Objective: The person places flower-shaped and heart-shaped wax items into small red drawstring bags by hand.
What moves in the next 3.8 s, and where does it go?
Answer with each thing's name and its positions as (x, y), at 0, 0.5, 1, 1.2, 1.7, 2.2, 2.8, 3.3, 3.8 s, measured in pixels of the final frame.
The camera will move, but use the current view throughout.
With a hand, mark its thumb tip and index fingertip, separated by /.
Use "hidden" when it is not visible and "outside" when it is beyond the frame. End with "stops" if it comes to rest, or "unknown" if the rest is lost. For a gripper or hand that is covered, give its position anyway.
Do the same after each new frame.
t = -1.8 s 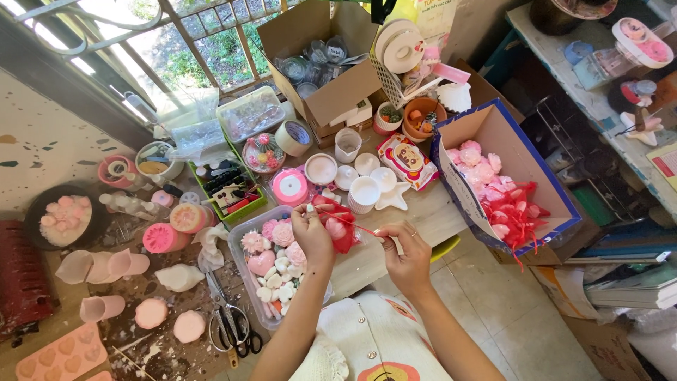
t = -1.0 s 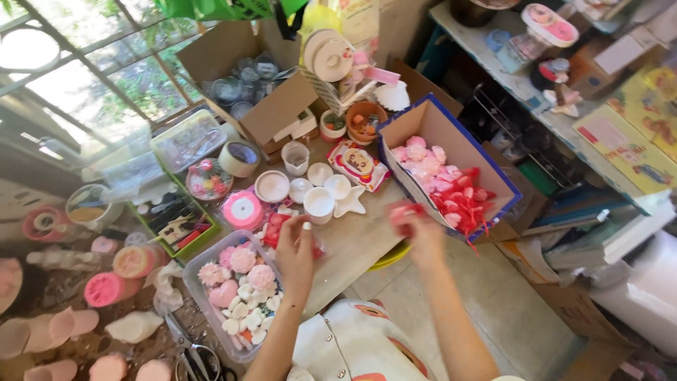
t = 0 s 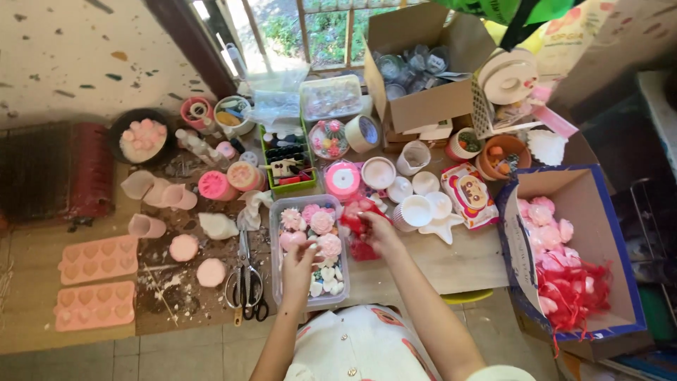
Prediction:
red drawstring bag: (360, 215) (320, 249) (270, 268) (268, 267) (282, 271) (349, 269) (395, 277) (418, 272) (421, 266)
pink and white wax heart: hidden hidden hidden hidden (359, 219) (378, 249) (400, 255) (415, 259) (407, 270)
left hand: (312, 248)/(314, 243) (314, 242)/(315, 235) (278, 252)/(279, 249) (277, 253)/(279, 246) (313, 261)/(307, 248) (364, 262)/(366, 245) (397, 240)/(402, 240) (401, 226)/(412, 232) (402, 224)/(419, 225)
right hand: (362, 213)/(360, 213) (345, 240)/(342, 248) (328, 261)/(325, 249) (330, 264)/(322, 249) (363, 224)/(360, 210) (383, 257)/(383, 240) (402, 244)/(402, 243) (416, 238)/(421, 232) (432, 243)/(427, 232)

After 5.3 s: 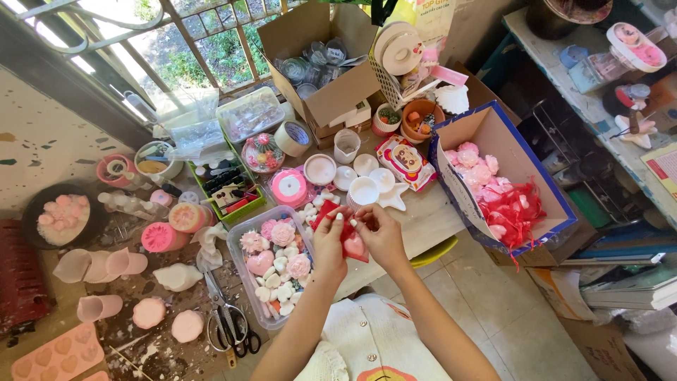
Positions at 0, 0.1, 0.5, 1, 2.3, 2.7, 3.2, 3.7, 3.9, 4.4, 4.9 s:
red drawstring bag: (352, 240) (356, 240) (357, 243) (355, 238) (351, 234) (345, 230) (340, 229) (346, 225) (352, 228) (520, 213) (526, 220)
pink and white wax heart: (353, 246) (356, 247) (355, 245) (354, 243) (350, 240) (343, 237) (338, 238) (342, 229) (351, 235) hidden hidden
left hand: (338, 217)/(344, 208) (345, 220)/(352, 213) (347, 224)/(350, 214) (352, 213)/(357, 212) (344, 206)/(349, 208) (328, 204)/(333, 206) (314, 207)/(318, 209) (309, 205)/(314, 208) (318, 198)/(324, 205) (327, 210)/(331, 209) (257, 241)/(260, 238)
right hand: (354, 224)/(357, 219) (357, 220)/(354, 216) (349, 223)/(348, 213) (361, 216)/(366, 207) (359, 226)/(356, 217) (369, 223)/(371, 218) (373, 234)/(374, 228) (385, 232)/(388, 230) (391, 225)/(396, 222) (502, 215)/(503, 220) (361, 239)/(358, 231)

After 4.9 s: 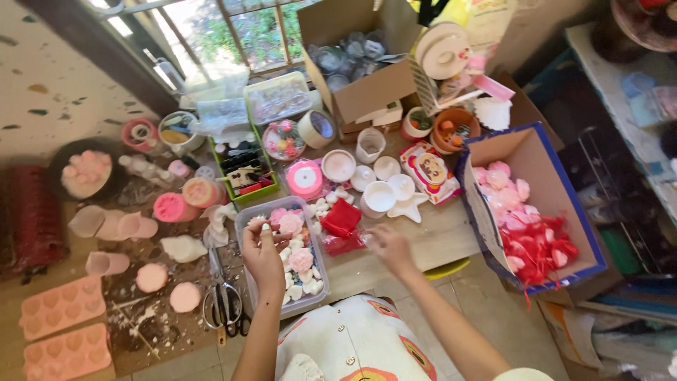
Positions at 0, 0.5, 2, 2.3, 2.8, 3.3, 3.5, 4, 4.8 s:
red drawstring bag: (341, 218) (343, 215) (282, 242) (236, 257) (247, 260) (249, 257) (257, 256) (318, 249) (356, 241)
pink and white wax heart: hidden hidden hidden hidden hidden (303, 235) (303, 228) (321, 234) (350, 244)
left hand: (265, 226)/(270, 224) (247, 247)/(251, 244) (282, 254)/(269, 236) (243, 265)/(221, 254) (256, 269)/(234, 260) (256, 261)/(236, 254) (262, 255)/(243, 248) (321, 251)/(309, 238) (345, 222)/(349, 218)
right hand: (370, 241)/(368, 232) (348, 226)/(344, 222) (291, 255)/(296, 249) (308, 241)/(314, 234) (307, 247)/(318, 234) (306, 236)/(311, 229) (309, 236)/(306, 216) (321, 246)/(329, 244) (383, 224)/(377, 212)

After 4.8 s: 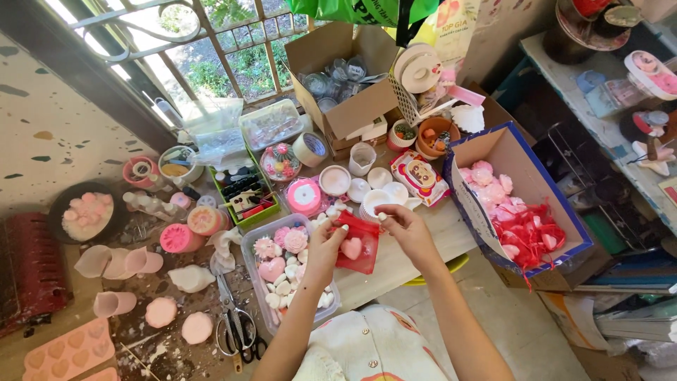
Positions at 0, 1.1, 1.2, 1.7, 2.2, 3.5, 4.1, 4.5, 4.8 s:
red drawstring bag: (357, 244) (347, 235) (351, 235) (353, 234) (360, 245) (359, 236) (352, 228) (347, 229) (350, 236)
pink and white wax heart: (351, 248) (344, 240) (348, 240) (354, 244) (360, 247) (359, 235) (350, 229) (344, 233) (351, 242)
left hand: (344, 228)/(347, 224) (322, 221)/(329, 226) (333, 220)/(335, 224) (343, 234)/(344, 225) (354, 227)/(357, 226) (350, 219)/(351, 221) (332, 212)/(337, 212) (324, 214)/(327, 215) (322, 214)/(325, 216)
right hand: (379, 224)/(372, 214) (384, 229)/(388, 233) (370, 235)/(377, 238) (350, 238)/(350, 222) (362, 228)/(358, 225) (368, 237)/(362, 233) (375, 239)/(376, 231) (381, 246)/(381, 242) (377, 257)/(381, 252)

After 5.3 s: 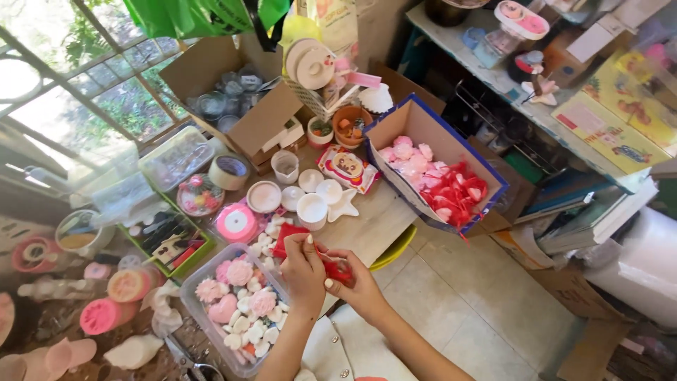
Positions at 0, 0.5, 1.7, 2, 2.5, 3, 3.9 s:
red drawstring bag: (336, 271) (462, 181) (451, 188) stops
red drawstring bag: hidden (290, 233) (274, 240) (254, 274) (230, 295) (147, 355) outside
pink and white wax heart: (399, 209) (461, 182) (451, 187) stops
left hand: (309, 238)/(309, 238) (250, 247)/(251, 240) (221, 302)/(219, 294) (290, 285)/(240, 250) (264, 291)/(236, 272) (206, 322)/(162, 327) (213, 348)/(163, 354)
right hand: (325, 281)/(328, 252) (473, 176)/(484, 171) (288, 239)/(296, 235) (275, 261)/(283, 252) (261, 268)/(254, 267) (273, 288)/(273, 275) (232, 276)/(229, 257)

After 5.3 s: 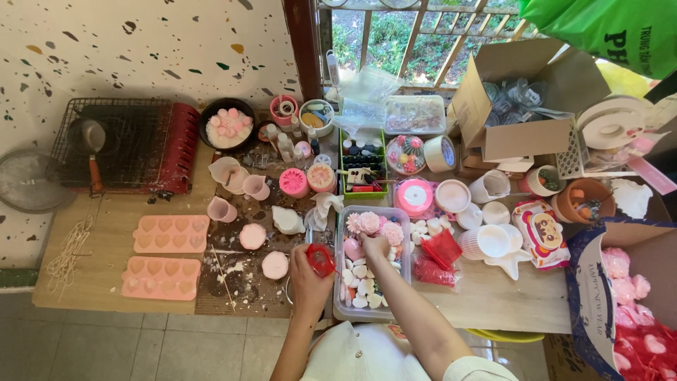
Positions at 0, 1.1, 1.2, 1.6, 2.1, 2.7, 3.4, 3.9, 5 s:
red drawstring bag: (319, 259) (391, 245) (403, 247) (459, 270) (475, 266) (479, 265) (481, 271) (481, 272) (449, 264)
pink and white wax heart: hidden (428, 250) (439, 257) (482, 276) (475, 271) (468, 267) (469, 279) (471, 280) (441, 263)
left hand: (333, 272)/(310, 246) (418, 256)/(408, 238) (429, 256)/(421, 241) (463, 288)/(461, 247) (490, 276)/(470, 244) (470, 242)/(472, 235) (464, 235)/(473, 239) (461, 238)/(468, 243) (443, 245)/(431, 234)
right hand: (359, 235)/(362, 239) (429, 266)/(437, 246) (441, 268)/(448, 255) (488, 288)/(485, 267) (479, 278)/(486, 266) (513, 264)/(515, 254) (520, 265)/(514, 259) (524, 269)/(518, 263) (509, 270)/(508, 273)

